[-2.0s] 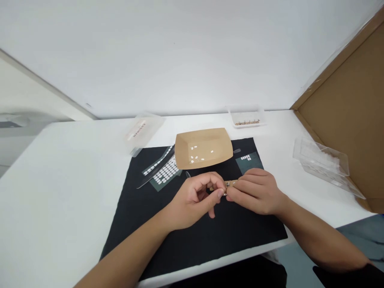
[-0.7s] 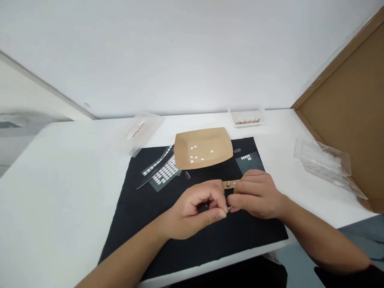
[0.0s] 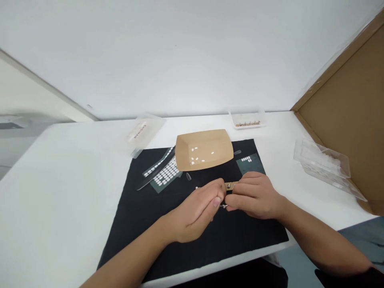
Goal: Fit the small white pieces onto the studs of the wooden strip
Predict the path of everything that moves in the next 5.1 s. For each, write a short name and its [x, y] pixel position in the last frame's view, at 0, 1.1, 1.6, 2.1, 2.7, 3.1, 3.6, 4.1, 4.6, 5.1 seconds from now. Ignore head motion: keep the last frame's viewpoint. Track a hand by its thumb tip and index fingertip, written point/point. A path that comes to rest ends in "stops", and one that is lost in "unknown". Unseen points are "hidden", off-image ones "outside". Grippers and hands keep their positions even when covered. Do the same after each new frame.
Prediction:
small shiny decorated piece: [224, 206] [226, 200] [226, 197] [226, 200] [228, 182] [230, 172] [231, 174] [232, 184] stops
left hand: [220, 199]/[217, 214] [223, 203]/[227, 198] [222, 198]/[224, 200] [217, 185]/[217, 188] [195, 161]/[198, 162] [191, 157]/[189, 162] [187, 156]/[191, 156] [222, 200]/[221, 190] [221, 191]/[221, 187] [220, 191]/[221, 187]
right hand: [226, 204]/[228, 203] [230, 196]/[227, 196] [233, 190]/[223, 189] [232, 191]/[224, 193] [233, 184]/[226, 180] [235, 172]/[225, 169] [236, 171]/[229, 171] [234, 183]/[234, 184] [233, 187]/[236, 186] [236, 187]/[232, 187]

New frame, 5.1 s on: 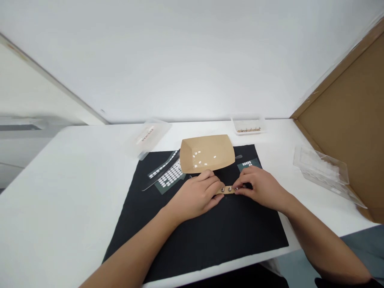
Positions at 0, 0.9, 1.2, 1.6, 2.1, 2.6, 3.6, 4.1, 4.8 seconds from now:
small shiny decorated piece: hidden hidden hidden [242, 187] [239, 173] [233, 189] [227, 188] [227, 190] [226, 192]
left hand: [222, 194]/[223, 190] [223, 194]/[224, 189] [223, 193]/[224, 189] [222, 194]/[224, 189] [223, 193]/[230, 180] [225, 200]/[239, 192] [223, 188]/[228, 190] [225, 190]/[226, 193] [224, 190]/[225, 196]
right hand: [237, 191]/[233, 190] [240, 188]/[238, 189] [241, 190]/[239, 189] [244, 186]/[244, 188] [238, 176]/[239, 175] [226, 205]/[234, 201] [228, 193]/[235, 205] [229, 191]/[231, 203] [230, 192]/[228, 202]

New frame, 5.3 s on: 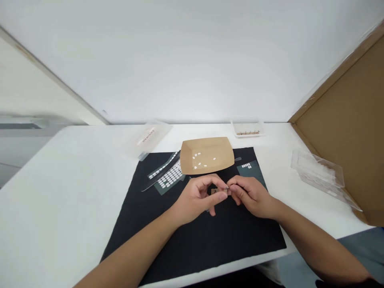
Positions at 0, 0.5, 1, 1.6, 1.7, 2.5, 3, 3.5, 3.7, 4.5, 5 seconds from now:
small shiny decorated piece: [228, 189] [227, 195] [227, 202] [227, 205] [228, 204] [226, 191] [224, 193] [229, 192] [231, 192] [231, 191] hidden
left hand: [228, 193]/[227, 192] [227, 200]/[224, 199] [225, 205]/[227, 208] [226, 208]/[223, 215] [226, 205]/[221, 213] [224, 192]/[221, 197] [223, 190]/[216, 195] [217, 181]/[216, 180] [218, 183]/[218, 182] [219, 182]/[222, 185] [206, 170]/[208, 171]
right hand: [230, 187]/[229, 196] [229, 194]/[229, 203] [229, 198]/[229, 208] [228, 201]/[235, 215] [228, 198]/[237, 213] [228, 193]/[230, 201] [227, 196]/[228, 198] [230, 195]/[229, 196] [232, 194]/[231, 195] [233, 193]/[232, 194] [233, 191]/[231, 193]

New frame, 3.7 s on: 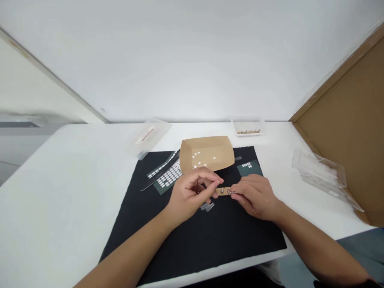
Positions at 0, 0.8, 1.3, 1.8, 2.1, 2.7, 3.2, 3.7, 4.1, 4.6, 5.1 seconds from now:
small shiny decorated piece: [230, 192] [231, 191] hidden hidden hidden [228, 187] [225, 190] [226, 186] [237, 172] [240, 184] [242, 186]
left hand: [218, 183]/[217, 182] [219, 182]/[222, 185] [206, 170]/[208, 170] [199, 164]/[198, 166] [196, 160]/[196, 160] [225, 203]/[223, 190] [222, 195]/[227, 190] [220, 191]/[225, 187] [221, 193]/[225, 192] [224, 195]/[222, 191] [223, 195]/[222, 193]
right hand: [232, 195]/[231, 195] [232, 193]/[232, 194] [233, 191]/[231, 193] [234, 192]/[233, 194] [233, 192]/[232, 195] [232, 191]/[228, 188] [230, 193]/[226, 191] [231, 187]/[224, 185] [241, 175]/[237, 175] [244, 184]/[240, 186] [246, 186]/[242, 188]

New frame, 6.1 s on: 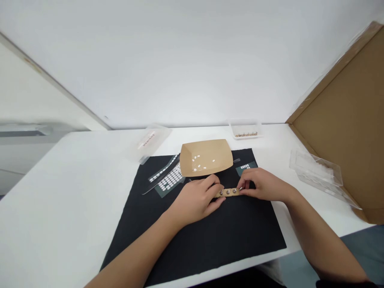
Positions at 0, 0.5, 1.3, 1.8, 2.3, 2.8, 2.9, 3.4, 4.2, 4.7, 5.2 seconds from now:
clear sheet with a few white adhesive dots: [247, 167] [247, 167] [247, 167] [247, 167] [247, 167] [247, 167] [247, 167] [251, 179] [249, 170] [238, 202] [227, 211]
left hand: [223, 197]/[221, 191] [222, 197]/[219, 193] [222, 196]/[219, 193] [222, 196]/[219, 192] [221, 196]/[220, 191] [222, 196]/[219, 191] [221, 196]/[219, 192] [224, 205]/[216, 195] [209, 187]/[214, 188] [215, 193]/[220, 181] [224, 195]/[227, 192]
right hand: [242, 192]/[239, 192] [246, 191]/[242, 194] [244, 191]/[241, 193] [244, 190]/[241, 193] [244, 190]/[242, 191] [254, 170]/[250, 164] [255, 167]/[252, 162] [250, 174]/[247, 164] [257, 154]/[257, 148] [241, 177]/[244, 169] [233, 190]/[236, 178]

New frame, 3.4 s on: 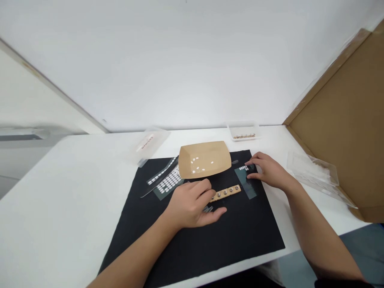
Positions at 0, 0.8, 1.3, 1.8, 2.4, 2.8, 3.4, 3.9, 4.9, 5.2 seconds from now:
clear sheet with a few white adhesive dots: [248, 180] [248, 169] [237, 205] [226, 214] [226, 214] [244, 199] [249, 179] [250, 174] stops
left hand: [223, 206]/[215, 197] [207, 189]/[213, 189] [214, 194]/[218, 182] [222, 197]/[225, 193] [222, 194]/[225, 192] [214, 186]/[217, 186] [212, 192]/[217, 194] [217, 194]/[222, 193] [220, 198]/[221, 198] [220, 200]/[221, 196]
right hand: [248, 175]/[245, 165] [255, 155]/[254, 150] [239, 178]/[242, 171] [231, 191]/[234, 180] [230, 190]/[234, 182] [241, 180]/[243, 172] [251, 168]/[250, 163] [225, 196]/[221, 193] [225, 197]/[222, 197] [228, 194]/[225, 196]

